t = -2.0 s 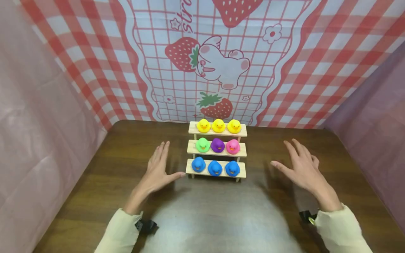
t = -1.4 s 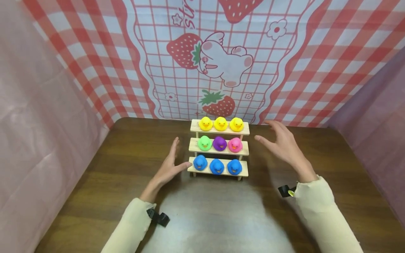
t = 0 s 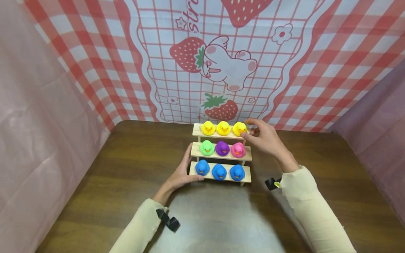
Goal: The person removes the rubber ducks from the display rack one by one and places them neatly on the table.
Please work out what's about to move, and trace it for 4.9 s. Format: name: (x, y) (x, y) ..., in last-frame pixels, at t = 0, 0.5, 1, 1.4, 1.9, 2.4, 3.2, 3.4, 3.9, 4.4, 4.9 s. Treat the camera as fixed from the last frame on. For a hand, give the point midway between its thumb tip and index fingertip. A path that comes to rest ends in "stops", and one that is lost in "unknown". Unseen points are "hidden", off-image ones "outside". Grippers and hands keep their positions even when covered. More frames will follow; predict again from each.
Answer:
yellow rubber duck: (239, 129) (239, 129) (239, 129) (239, 129) (240, 128) (248, 128) (261, 129) (265, 131) (271, 138) (274, 146) (272, 152)
right hand: (246, 128) (245, 128) (243, 128) (242, 129) (244, 128) (252, 127) (265, 129) (268, 130) (275, 138) (278, 145) (277, 150)

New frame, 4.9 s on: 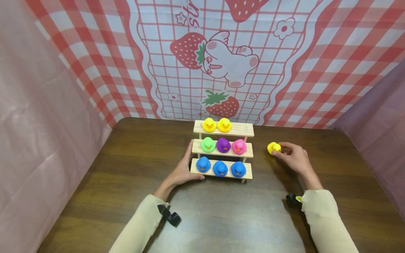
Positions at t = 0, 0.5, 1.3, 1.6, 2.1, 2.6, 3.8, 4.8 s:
right hand: (278, 147) (277, 150) (278, 149) (280, 139) (272, 128) (262, 123) (237, 120) (227, 124)

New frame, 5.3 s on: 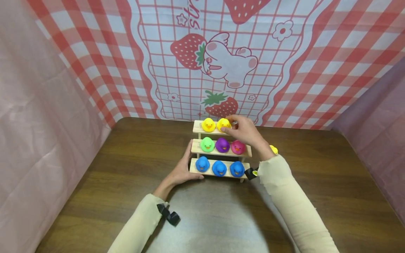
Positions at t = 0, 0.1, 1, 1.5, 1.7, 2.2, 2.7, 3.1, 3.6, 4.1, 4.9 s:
yellow rubber duck: (223, 125) (224, 125) (228, 124) (236, 125) (241, 124) (252, 125) (262, 127) (268, 131) (276, 136) (283, 142) (287, 149)
right hand: (227, 125) (227, 125) (232, 123) (240, 124) (244, 123) (256, 124) (265, 127) (271, 130) (280, 136) (287, 142) (291, 148)

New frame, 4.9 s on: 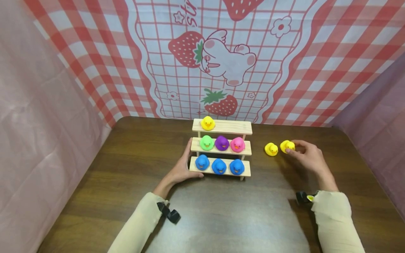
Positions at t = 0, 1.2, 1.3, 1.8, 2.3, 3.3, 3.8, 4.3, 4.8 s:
right hand: (291, 146) (289, 150) (289, 150) (290, 142) (289, 133) (259, 117) (246, 113) (231, 112) (221, 114)

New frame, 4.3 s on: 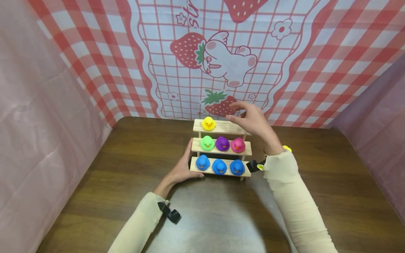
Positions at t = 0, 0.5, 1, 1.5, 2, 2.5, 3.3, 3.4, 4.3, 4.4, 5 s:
yellow rubber duck: (209, 124) (209, 124) (209, 124) (209, 124) (209, 123) (210, 123) (219, 120) (220, 120) (242, 121) (246, 121) (260, 122)
right hand: (232, 113) (222, 114) (214, 119) (212, 121) (212, 122) (213, 121) (222, 120) (224, 120) (246, 121) (249, 121) (264, 122)

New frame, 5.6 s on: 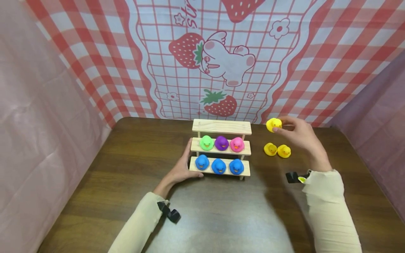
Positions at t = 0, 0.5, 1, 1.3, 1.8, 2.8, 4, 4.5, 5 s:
yellow rubber duck: (274, 125) (284, 129) (294, 136) (298, 140) (300, 146) (298, 151) stops
right hand: (276, 125) (288, 128) (298, 135) (303, 139) (305, 145) (304, 151) (298, 136) (275, 136) (254, 140)

